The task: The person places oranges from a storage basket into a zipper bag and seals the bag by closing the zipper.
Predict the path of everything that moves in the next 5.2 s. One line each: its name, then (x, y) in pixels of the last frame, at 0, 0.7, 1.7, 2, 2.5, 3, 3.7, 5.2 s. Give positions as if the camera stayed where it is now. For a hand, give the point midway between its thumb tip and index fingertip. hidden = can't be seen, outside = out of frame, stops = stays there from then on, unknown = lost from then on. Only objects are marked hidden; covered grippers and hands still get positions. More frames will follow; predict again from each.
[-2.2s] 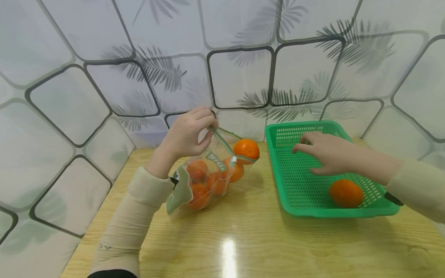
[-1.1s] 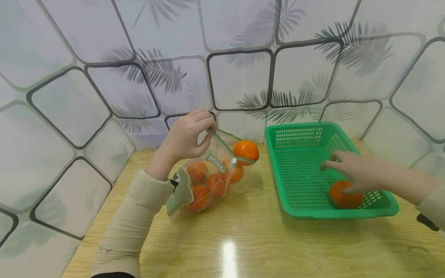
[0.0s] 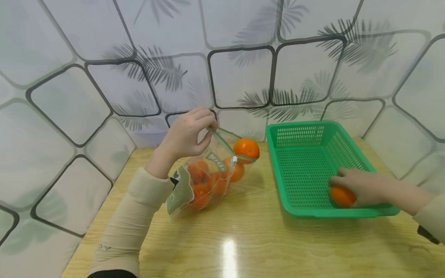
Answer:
orange: (343, 195) (336, 184) (292, 149) (280, 143) (268, 141) (258, 139) (247, 136) (230, 140)
right hand: (336, 198) (331, 186) (290, 153) (278, 146) (266, 144) (255, 142) (244, 141) (225, 143)

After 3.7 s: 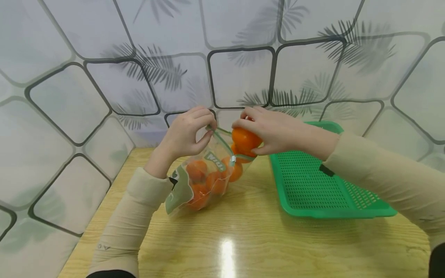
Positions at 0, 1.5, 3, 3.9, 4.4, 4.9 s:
orange: (246, 137) (229, 141) (205, 185) (211, 182) (218, 183) (230, 179)
clear zipper bag with green monster print: (207, 172) (205, 173) (204, 173) (207, 173) (213, 171) (219, 168)
left hand: (212, 130) (211, 131) (208, 129) (199, 140) (190, 142) (189, 139)
right hand: (243, 141) (224, 144) (230, 150) (240, 146) (249, 143) (257, 131)

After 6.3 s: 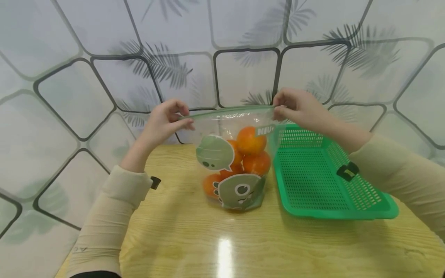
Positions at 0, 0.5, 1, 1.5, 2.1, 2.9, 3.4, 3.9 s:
left hand: (190, 118) (192, 111) (192, 114) (192, 116) (193, 120) (200, 121) (223, 113) (259, 112)
right hand: (275, 110) (278, 105) (276, 111) (277, 121) (276, 127) stops

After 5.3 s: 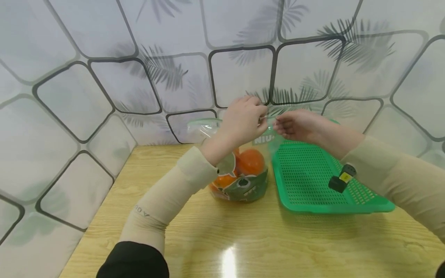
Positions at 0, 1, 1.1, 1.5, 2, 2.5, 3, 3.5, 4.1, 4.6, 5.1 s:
left hand: (261, 121) (232, 126) (229, 126) (220, 127) (204, 126) (191, 123) (186, 124) (185, 123) (192, 126) (207, 136) (215, 142)
right hand: (274, 120) (273, 117) (273, 117) (273, 117) (275, 116) (277, 116) (277, 117) (273, 116) (263, 140) (260, 142) (260, 137)

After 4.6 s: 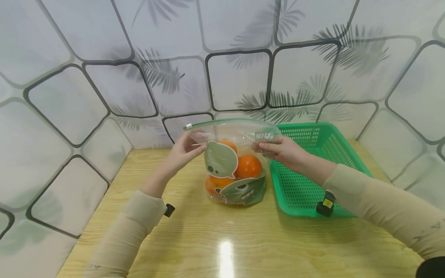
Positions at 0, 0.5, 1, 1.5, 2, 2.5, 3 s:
clear zipper bag with green monster print: (234, 161) (236, 159) (237, 166) (231, 182) (231, 183) (227, 184) (226, 182)
left hand: (205, 139) (212, 145) (210, 146) (207, 158) (207, 163) (213, 166) (218, 168)
right hand: (257, 145) (257, 141) (256, 140) (251, 154) (259, 157) (239, 189) (239, 186)

